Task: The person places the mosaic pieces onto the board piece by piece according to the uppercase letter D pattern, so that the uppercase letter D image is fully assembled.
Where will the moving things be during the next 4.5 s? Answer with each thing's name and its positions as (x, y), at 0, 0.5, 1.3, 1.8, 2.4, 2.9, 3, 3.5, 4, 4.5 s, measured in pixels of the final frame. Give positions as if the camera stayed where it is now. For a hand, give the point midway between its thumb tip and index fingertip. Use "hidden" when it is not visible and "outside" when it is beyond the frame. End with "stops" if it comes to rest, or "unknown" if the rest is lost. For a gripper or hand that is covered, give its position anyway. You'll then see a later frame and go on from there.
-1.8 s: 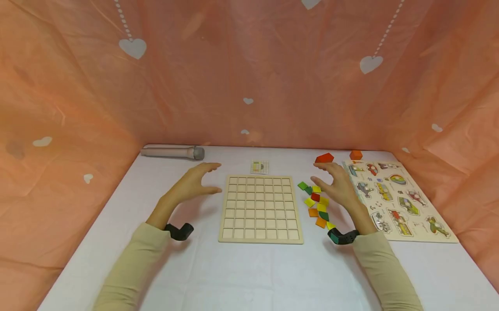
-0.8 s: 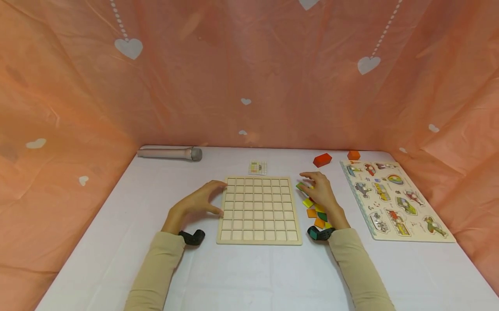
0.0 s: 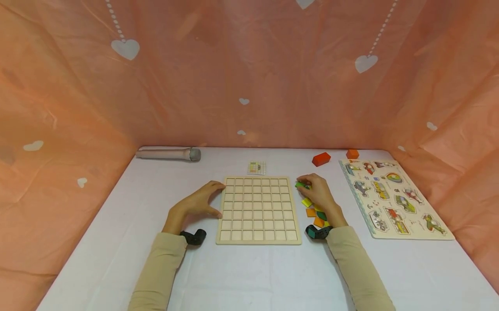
light green square tile: (300, 185) (272, 177) (239, 189) stops
light green square tile: hidden (322, 187) (322, 187) (322, 187) (322, 187) (322, 187) (322, 187) (322, 187) (321, 187) (289, 179)
right hand: (294, 184) (267, 176) (233, 189) (234, 190) (245, 181) (287, 175) (296, 175) (319, 183) (318, 186) (285, 180)

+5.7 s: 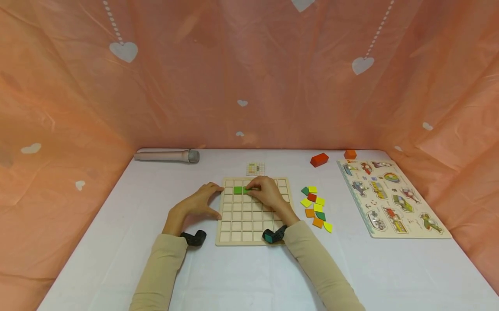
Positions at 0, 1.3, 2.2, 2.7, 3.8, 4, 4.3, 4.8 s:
yellow tile: (313, 189) hidden (304, 183) (274, 183) (256, 190) stops
right hand: (244, 191) (304, 182) (301, 183) (271, 182) (253, 191) (255, 187) (274, 177) (302, 186)

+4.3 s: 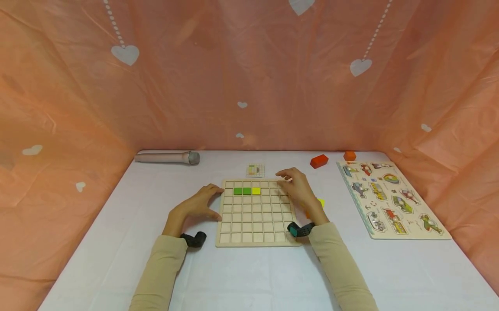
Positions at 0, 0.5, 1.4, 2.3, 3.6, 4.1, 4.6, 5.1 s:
dark green quarter-circle tile: (304, 192) (304, 192) (303, 191) (270, 191) (265, 200) stops
red square tile: (311, 199) (311, 199) (311, 199) (311, 199) (311, 199) (311, 199) (311, 198) (292, 196)
right hand: (274, 179) (301, 187) (299, 191) (268, 189) (275, 190) (305, 193) (305, 198) (286, 197)

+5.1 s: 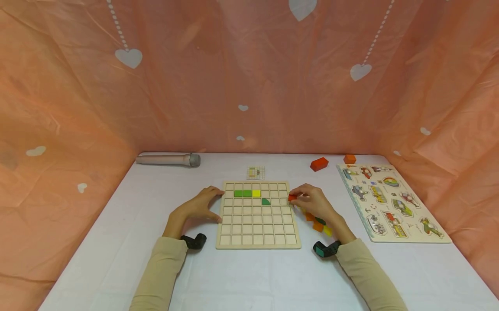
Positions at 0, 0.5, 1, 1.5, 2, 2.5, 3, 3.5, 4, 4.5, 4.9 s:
red square tile: (292, 198) (268, 206) stops
dark green quarter-circle tile: (320, 221) (320, 221) (320, 221) (320, 221) (320, 221) (320, 219) (325, 216) (325, 216) (310, 212) (273, 216) (267, 220)
right hand: (287, 199) (263, 210) (263, 212) (268, 203) (303, 202) (318, 218) (321, 218) (322, 218) (306, 214) (268, 218) (263, 220)

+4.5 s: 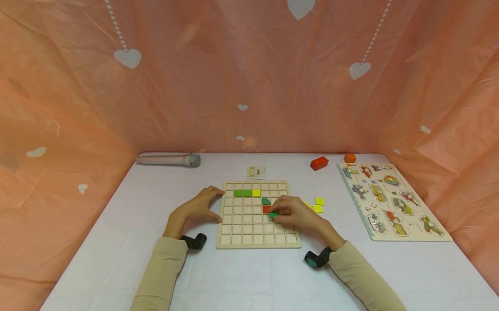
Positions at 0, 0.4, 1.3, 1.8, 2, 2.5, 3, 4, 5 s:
yellow quarter-circle tile: (328, 230) (328, 230) (328, 230) (328, 230) (328, 230) (328, 230) (328, 230) (330, 224) (296, 215)
right hand: (269, 217) (263, 220) (264, 218) (271, 209) (284, 201) (312, 196) (317, 201) (324, 227) (290, 217)

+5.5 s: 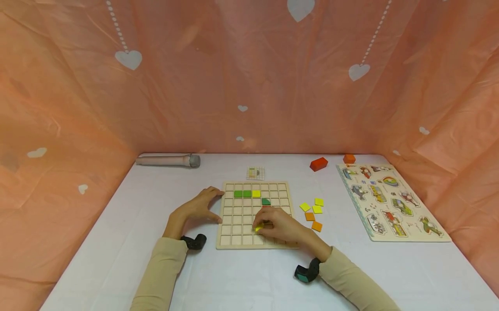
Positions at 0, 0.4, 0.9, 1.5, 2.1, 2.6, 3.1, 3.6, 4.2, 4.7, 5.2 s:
orange square tile: (310, 217) (310, 217) (310, 217) (310, 217) (310, 217) (309, 216) (306, 215) (268, 219) (248, 229) stops
right hand: (253, 231) (252, 232) (253, 231) (274, 213) (307, 214) (306, 217) (302, 216) (263, 220) (243, 232) (243, 232) (253, 217)

